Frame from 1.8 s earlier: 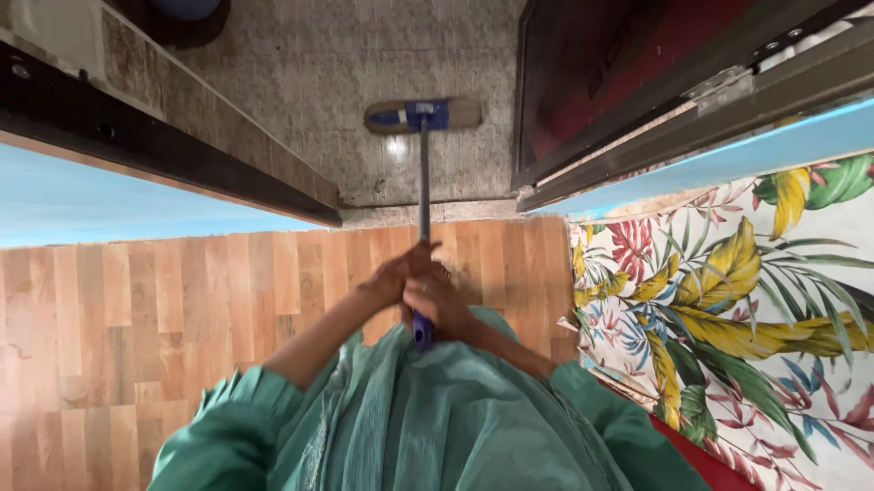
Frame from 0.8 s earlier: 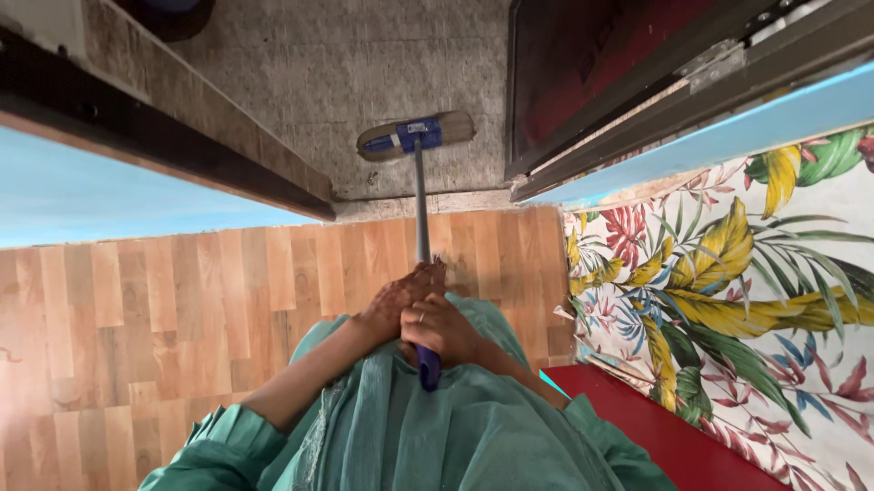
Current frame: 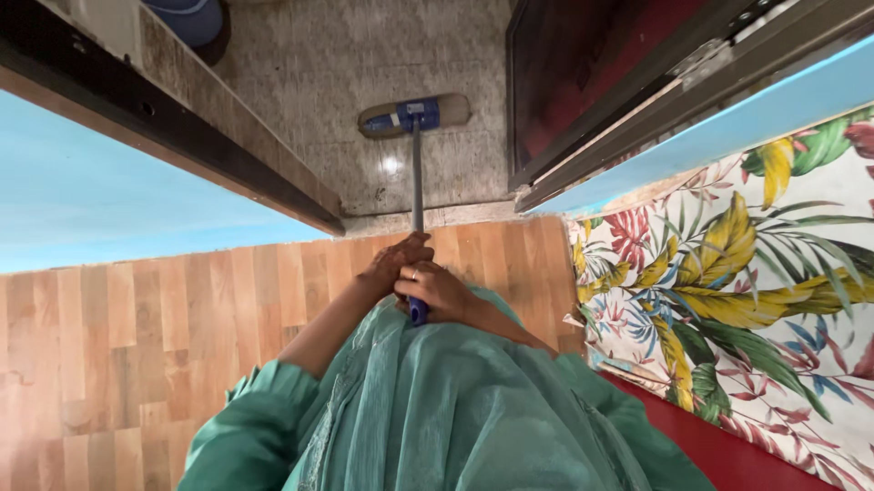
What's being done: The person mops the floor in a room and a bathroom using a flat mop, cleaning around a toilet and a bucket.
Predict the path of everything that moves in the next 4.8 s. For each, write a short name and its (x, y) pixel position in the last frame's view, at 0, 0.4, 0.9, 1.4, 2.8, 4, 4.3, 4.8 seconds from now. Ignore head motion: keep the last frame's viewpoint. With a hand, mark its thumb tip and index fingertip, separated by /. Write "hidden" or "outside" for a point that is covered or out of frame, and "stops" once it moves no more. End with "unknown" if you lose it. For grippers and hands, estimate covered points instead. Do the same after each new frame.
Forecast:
flat mop with blue head and grey pole: (417, 183) (426, 200) (420, 138) (443, 207) (439, 211) (414, 213) (408, 169) (425, 200)
left hand: (418, 274)/(426, 264) (437, 303)/(445, 273) (424, 240)/(441, 215) (472, 317)/(487, 296) (463, 298)/(477, 288) (417, 304)/(424, 288) (409, 246)/(415, 235) (444, 283)/(447, 278)
right hand: (398, 307)/(407, 297) (424, 332)/(430, 324) (416, 249)/(423, 244) (459, 329)/(469, 326) (442, 331)/(457, 331) (389, 341)/(398, 339) (390, 276)/(393, 270) (423, 323)/(430, 315)

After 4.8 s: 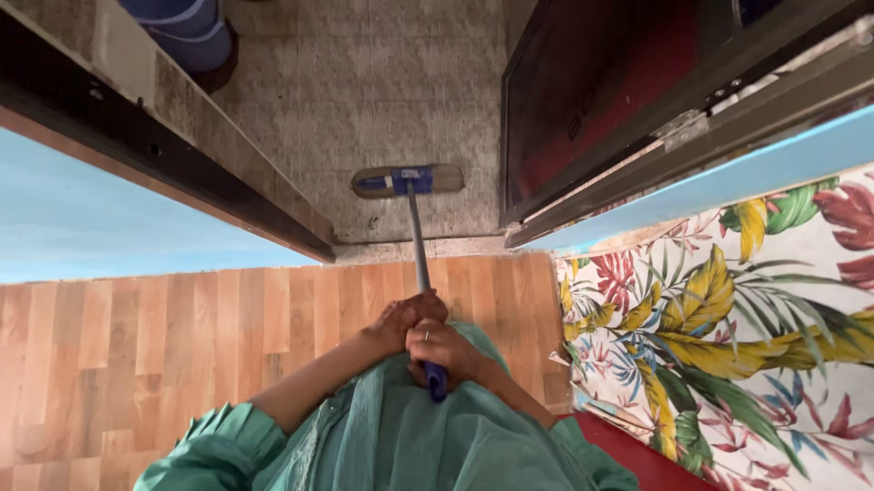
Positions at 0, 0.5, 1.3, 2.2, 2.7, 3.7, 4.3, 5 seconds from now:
flat mop with blue head and grey pole: (418, 241) (418, 175) (424, 221) (411, 258) (408, 199) (409, 218) (402, 197) (399, 186)
left hand: (432, 323)/(435, 316) (418, 256)/(423, 247) (441, 318)/(444, 314) (439, 358)/(444, 338) (427, 304)/(430, 292) (439, 324)/(446, 319) (425, 288)/(430, 274) (423, 279)/(427, 268)
right hand: (409, 367)/(417, 359) (420, 293)/(419, 282) (425, 353)/(434, 344) (402, 387)/(409, 379) (410, 326)/(411, 319) (418, 358)/(423, 343) (408, 305)/(405, 302) (393, 316)/(391, 311)

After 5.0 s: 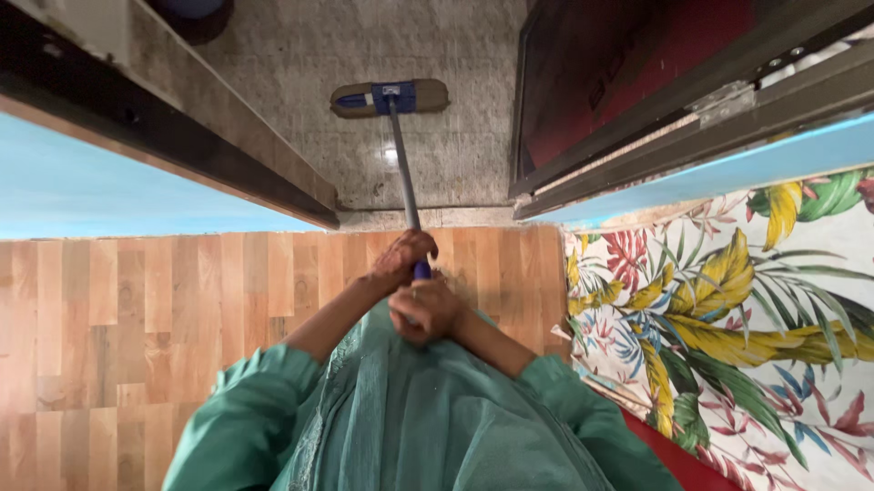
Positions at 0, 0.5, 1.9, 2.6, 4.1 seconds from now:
flat mop with blue head and grey pole: (404, 169) (393, 196) (417, 229) (411, 155) (424, 222)
left hand: (427, 266)/(432, 254) (430, 294)/(430, 280) (460, 359)/(464, 340) (440, 230)/(442, 216) (455, 324)/(463, 300)
right hand: (395, 310)/(393, 305) (384, 314)/(385, 320) (435, 372)/(426, 369) (429, 230)/(420, 229) (442, 341)/(423, 337)

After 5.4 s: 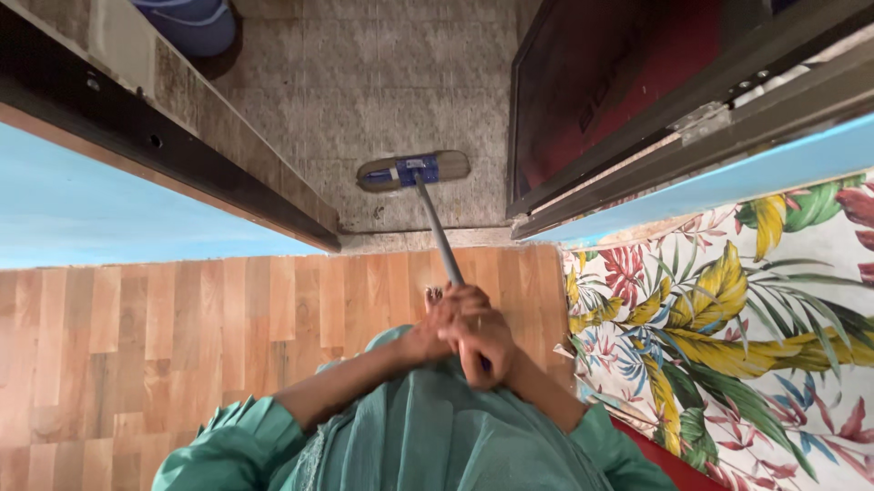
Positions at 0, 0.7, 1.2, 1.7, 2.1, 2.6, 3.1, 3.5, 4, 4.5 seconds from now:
flat mop with blue head and grey pole: (437, 232) (435, 152) (438, 235) (437, 167) (438, 204) (436, 172) (426, 177) (427, 216) (420, 145) (422, 210)
left hand: (475, 328)/(482, 312) (448, 231)/(453, 209) (222, 323)/(197, 267) (213, 238)/(166, 148) (454, 300)/(470, 275) (453, 272)/(449, 267) (450, 274)/(435, 257) (460, 318)/(451, 314) (440, 244)/(432, 225) (457, 308)/(449, 294)
right hand: (461, 338)/(446, 338) (449, 223)/(439, 218) (448, 344)/(440, 341) (429, 235)/(421, 234) (432, 304)/(426, 295) (425, 300)/(429, 296) (383, 307)/(382, 297) (404, 382)/(417, 380) (386, 271)/(396, 264) (419, 341)/(417, 341)

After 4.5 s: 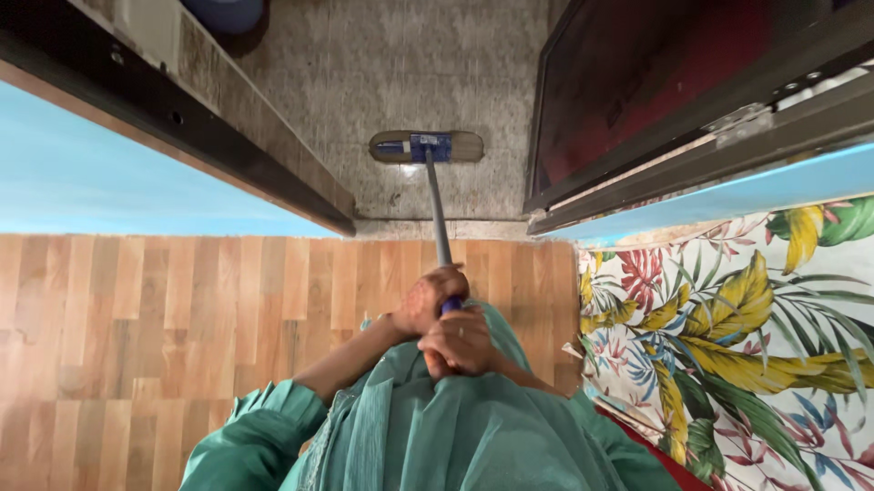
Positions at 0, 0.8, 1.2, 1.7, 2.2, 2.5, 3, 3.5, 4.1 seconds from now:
flat mop with blue head and grey pole: (437, 213) (430, 163) (429, 217) (426, 162) (424, 206) (427, 209) (419, 168) (437, 242) (431, 179)
left hand: (467, 312)/(459, 298) (437, 253)/(440, 232) (443, 321)/(454, 303) (430, 274)/(436, 260) (447, 297)/(454, 280) (455, 307)/(459, 297) (439, 259)/(437, 254) (481, 334)/(480, 324) (470, 248)/(470, 237)
right hand: (426, 347)/(424, 346) (404, 276)/(409, 260) (415, 317)/(405, 286) (421, 261)/(411, 245) (416, 312)/(413, 290) (423, 331)/(437, 330) (416, 283)/(421, 281) (449, 344)/(458, 339) (448, 252)/(450, 252)

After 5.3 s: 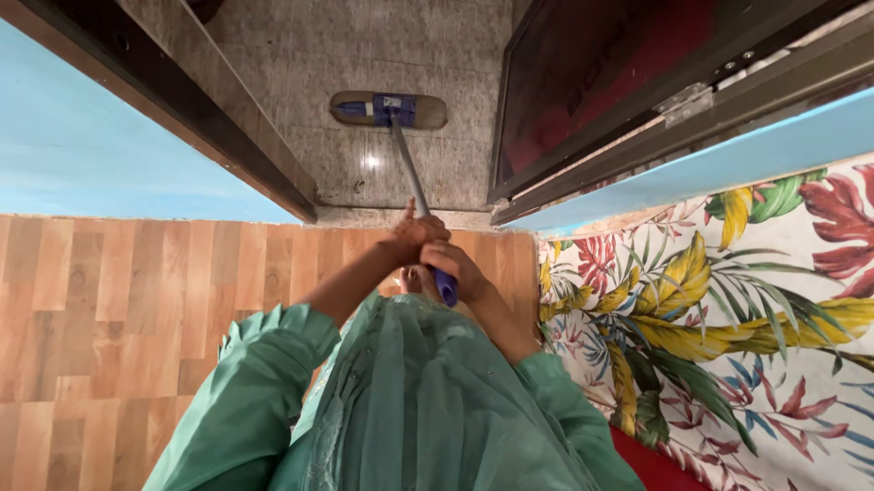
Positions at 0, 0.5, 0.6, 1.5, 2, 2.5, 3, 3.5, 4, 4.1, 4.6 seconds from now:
flat mop with blue head and grey pole: (410, 169) (432, 204) (429, 194) (421, 218) (419, 160) (412, 220) (405, 173) (401, 214) (387, 171) (382, 165) (402, 215)
left hand: (433, 255)/(437, 242) (475, 308)/(477, 298) (464, 296)/(466, 286) (458, 318)/(458, 311) (434, 243)/(439, 234) (462, 322)/(463, 313) (443, 268)/(449, 260) (448, 302)/(459, 292) (429, 267)/(429, 258) (418, 263)/(421, 251) (459, 310)/(463, 301)
right hand: (420, 270)/(425, 261) (460, 324)/(466, 318) (446, 309)/(449, 301) (434, 335)/(446, 336) (420, 259)/(423, 250) (435, 346)/(448, 337) (426, 275)/(428, 272) (422, 325)/(435, 321) (411, 280)/(411, 272) (404, 276)/(401, 269) (442, 325)/(446, 324)

